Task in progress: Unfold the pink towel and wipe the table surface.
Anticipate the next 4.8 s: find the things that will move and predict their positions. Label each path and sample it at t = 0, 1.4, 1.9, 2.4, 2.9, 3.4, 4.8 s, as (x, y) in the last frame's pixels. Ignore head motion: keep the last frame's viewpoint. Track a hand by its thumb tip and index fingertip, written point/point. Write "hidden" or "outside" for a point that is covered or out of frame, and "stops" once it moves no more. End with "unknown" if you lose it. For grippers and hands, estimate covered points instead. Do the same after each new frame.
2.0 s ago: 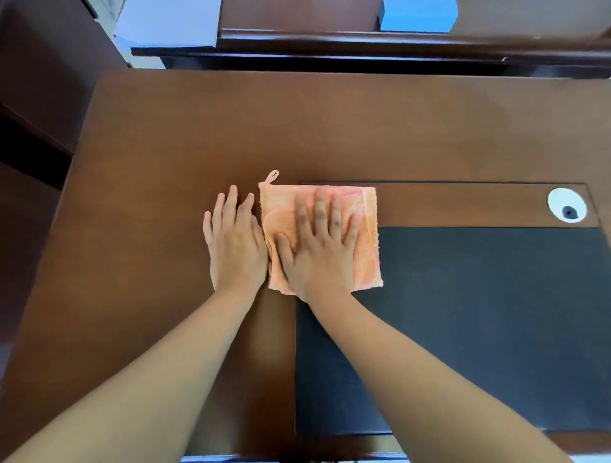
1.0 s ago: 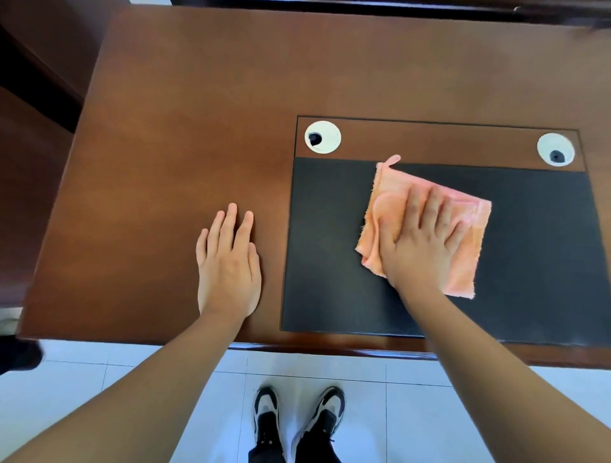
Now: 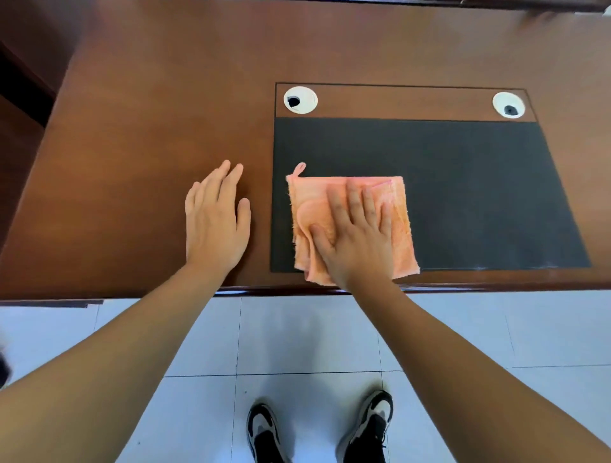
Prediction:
pink towel: (351, 229) (567, 213) (471, 190) (513, 170) (555, 138) (431, 112) (477, 67)
left hand: (240, 197)/(236, 169) (400, 186)/(381, 159) (402, 184)/(381, 160) (388, 142)/(382, 124) (381, 111)/(367, 87) (377, 112)/(365, 89) (370, 51)/(352, 33)
right hand: (316, 223)/(337, 186) (533, 198)/(556, 179) (435, 180)/(452, 153) (483, 162)/(490, 135) (527, 124)/(545, 110) (399, 105)/(410, 81) (447, 62)/(465, 44)

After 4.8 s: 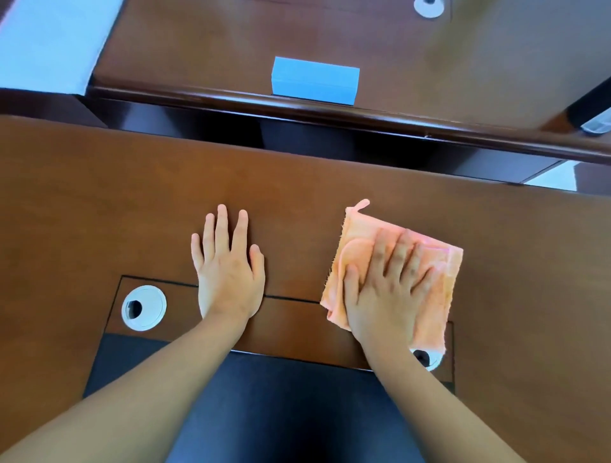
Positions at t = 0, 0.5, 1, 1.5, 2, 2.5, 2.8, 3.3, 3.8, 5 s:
pink towel: (393, 281) (334, 250) (446, 239) (346, 204) (401, 208) (540, 231) outside outside (498, 266) outside
left hand: (250, 245)/(237, 212) (245, 241)/(239, 218) (271, 206)/(266, 179) (272, 207)/(268, 180) (263, 207)/(265, 185) (444, 266)/(434, 232) (440, 264)/(433, 229) (439, 265)/(431, 229) (438, 266)/(432, 232) (433, 263)/(435, 231)
right hand: (356, 265)/(389, 236) (295, 240)/(317, 203) (416, 219)/(444, 197) (313, 186)/(341, 159) (368, 195)/(388, 164) (509, 214)/(525, 184) (598, 221)/outside (597, 225)/outside (464, 256)/(481, 220) (598, 297)/outside

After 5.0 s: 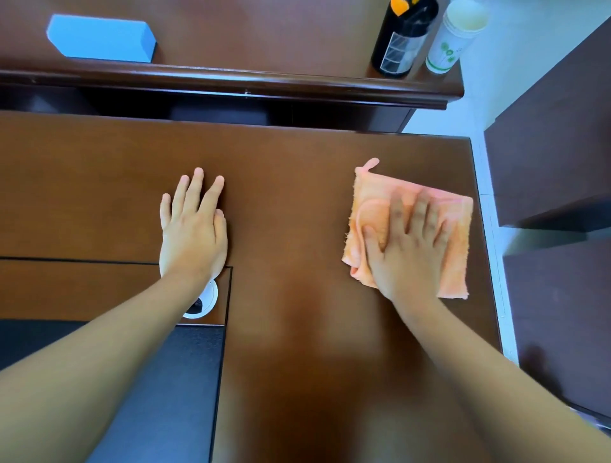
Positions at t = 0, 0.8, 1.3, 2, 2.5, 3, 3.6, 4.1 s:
pink towel: (410, 236) (338, 296) (440, 329) (311, 354) (466, 403) (314, 434) outside outside
left hand: (211, 209)/(214, 177) (188, 336)/(187, 298) (183, 354)/(183, 310) (183, 353)/(185, 312) (172, 459)/(172, 411) outside/(174, 410) (169, 461)/(173, 414) outside/(158, 462)
right hand: (371, 226)/(403, 195) (300, 298)/(323, 251) (405, 307)/(449, 281) (273, 355)/(296, 305) (434, 395)/(465, 343) (265, 434)/(305, 378) outside/(330, 419) outside

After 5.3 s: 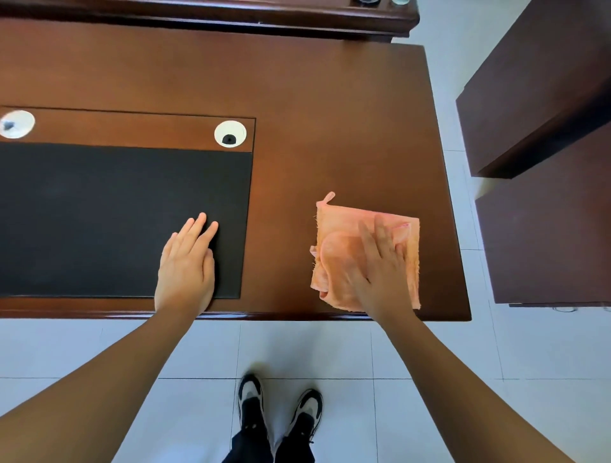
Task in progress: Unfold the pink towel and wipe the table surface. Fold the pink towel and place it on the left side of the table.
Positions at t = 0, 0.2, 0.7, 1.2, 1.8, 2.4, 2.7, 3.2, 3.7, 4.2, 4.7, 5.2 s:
pink towel: (367, 259) (365, 257) (366, 258) (371, 247) (374, 241) (371, 240) (377, 231) (379, 224) (380, 220) (380, 222) (376, 225) (375, 227)
left hand: (202, 248)/(210, 224) (205, 247)/(211, 224) (299, 236)/(295, 233) (342, 222)/(336, 222) (341, 195)/(329, 190) (332, 251)/(322, 248) (319, 232)/(342, 226) (348, 237)/(342, 237) (345, 195)/(331, 207) (350, 197)/(335, 200) (374, 222)/(376, 191) (350, 222)/(340, 191)
right hand: (345, 253)/(364, 225) (395, 250)/(398, 230) (397, 226)/(396, 225) (410, 214)/(412, 214) (416, 222)/(427, 218) (412, 249)/(425, 251) (425, 259)/(422, 248) (414, 255)/(415, 259) (421, 220)/(419, 239) (425, 228)/(423, 245) (382, 227)/(402, 203) (405, 235)/(421, 226)

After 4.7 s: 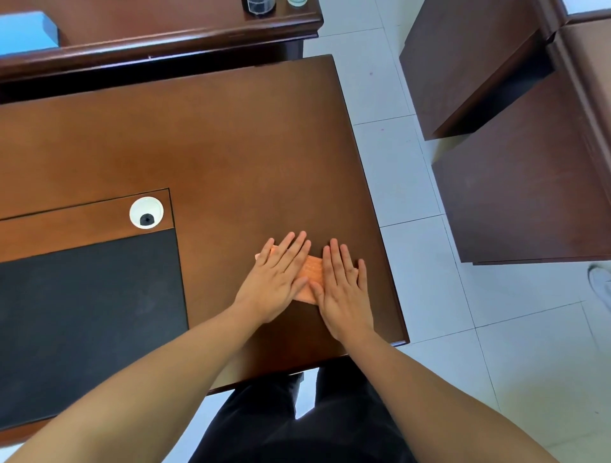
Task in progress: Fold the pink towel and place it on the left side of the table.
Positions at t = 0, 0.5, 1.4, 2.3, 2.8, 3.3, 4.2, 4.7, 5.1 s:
pink towel: (308, 278) (309, 276) (297, 247) (96, 364) outside outside outside outside outside
left hand: (305, 277)/(304, 243) (284, 280)/(270, 248) (243, 275)/(246, 249) outside outside outside outside outside outside
right hand: (314, 279)/(330, 248) (337, 282)/(353, 265) (345, 246)/(334, 237) (79, 362)/(99, 334) outside outside outside outside outside

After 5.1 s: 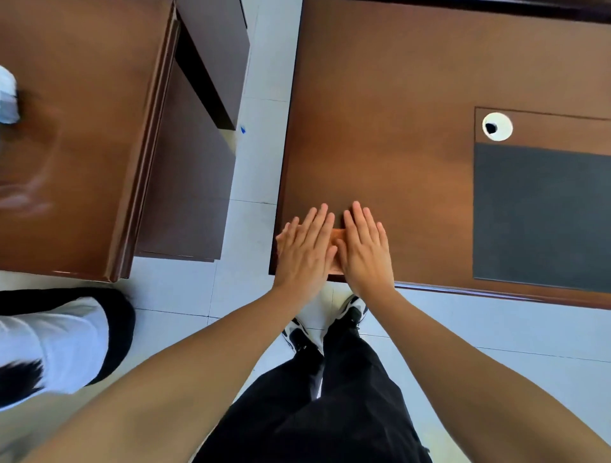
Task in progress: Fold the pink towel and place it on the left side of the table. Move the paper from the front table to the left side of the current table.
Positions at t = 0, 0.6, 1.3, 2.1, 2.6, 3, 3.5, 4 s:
pink towel: (330, 251) (333, 251) (321, 242) (321, 242) hidden hidden hidden hidden
stack of white paper: outside outside outside outside outside outside outside (359, 33)
left hand: (331, 244)/(326, 216) (328, 235)/(324, 203) (341, 109)/(352, 116) outside outside outside outside (312, 65)/(316, 59)
right hand: (342, 241)/(352, 214) (346, 231)/(359, 202) (459, 124)/(439, 132) outside outside outside outside (402, 75)/(397, 78)

